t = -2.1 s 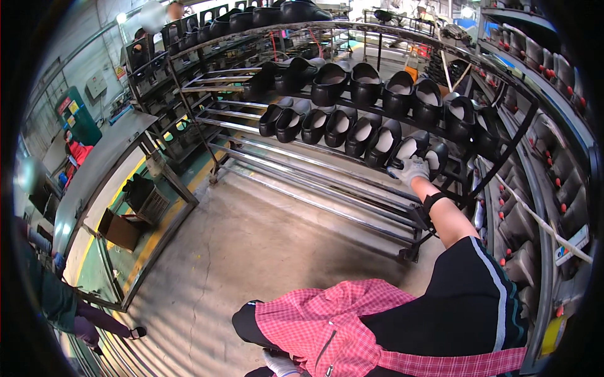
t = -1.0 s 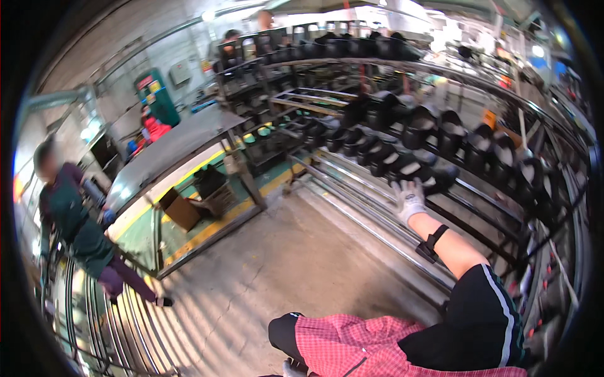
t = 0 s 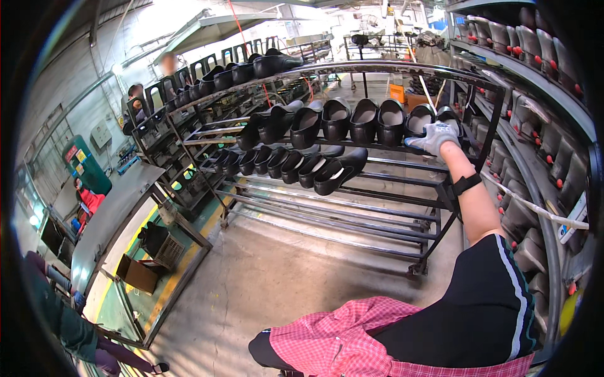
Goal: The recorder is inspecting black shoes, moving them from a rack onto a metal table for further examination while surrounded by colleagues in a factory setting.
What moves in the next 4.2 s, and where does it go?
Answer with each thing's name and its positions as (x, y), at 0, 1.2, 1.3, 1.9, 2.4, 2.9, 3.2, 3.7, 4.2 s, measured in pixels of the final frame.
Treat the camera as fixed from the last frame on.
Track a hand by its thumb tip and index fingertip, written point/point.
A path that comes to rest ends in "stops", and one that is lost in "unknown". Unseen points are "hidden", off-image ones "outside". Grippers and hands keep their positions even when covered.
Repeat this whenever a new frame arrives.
black slip-on shoe: (250, 131) (250, 131) (250, 131) (250, 131) (246, 284) (195, 236) (186, 140) (237, 137) (219, 130)
left hand: (280, 373)/(284, 366) outside outside (282, 321)/(273, 317) (272, 312)/(268, 305) (239, 333)/(239, 329) (195, 359)/(201, 365) (169, 328)/(172, 333) (165, 282)/(165, 287)
right hand: (406, 143)/(429, 134) (245, 214)/(239, 192) (260, 230)/(254, 212) (284, 282)/(288, 277) (254, 284)/(255, 286) (209, 245)/(210, 239) (205, 140)/(202, 142) (251, 125)/(250, 123) (240, 172)/(249, 150)

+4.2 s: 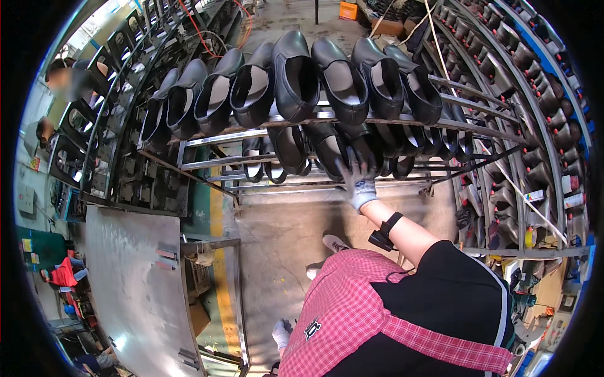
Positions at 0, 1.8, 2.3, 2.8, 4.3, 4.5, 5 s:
right hand: (336, 190)/(335, 162) (312, 251)/(300, 241) (312, 251)/(299, 241) (279, 264)/(265, 256) (228, 241)/(214, 214) (209, 195)/(195, 154) (206, 141)/(226, 119)

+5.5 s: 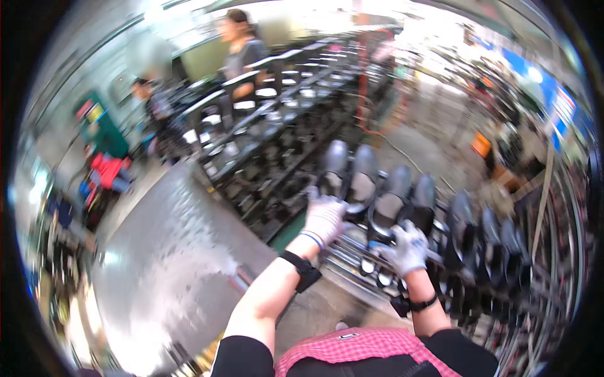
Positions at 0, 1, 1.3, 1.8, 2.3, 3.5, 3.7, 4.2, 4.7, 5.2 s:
black slip-on shoe: (333, 172) (160, 312) (150, 284) stops
black slip-on shoe: (361, 180) (171, 302) (159, 275) stops
black slip-on shoe: (390, 200) (179, 280) (170, 256) stops
black slip-on shoe: (421, 205) (194, 265) (187, 243) stops
left hand: (350, 229)/(340, 214) (193, 329)/(185, 327) (177, 298)/(160, 286) (172, 344)/(167, 351) (177, 350)/(171, 355) stops
right hand: (374, 249)/(391, 237) (198, 304)/(199, 288) (196, 284)/(189, 264) (247, 273)/(260, 257) (250, 272)/(259, 258) (255, 268)/(263, 257) stops

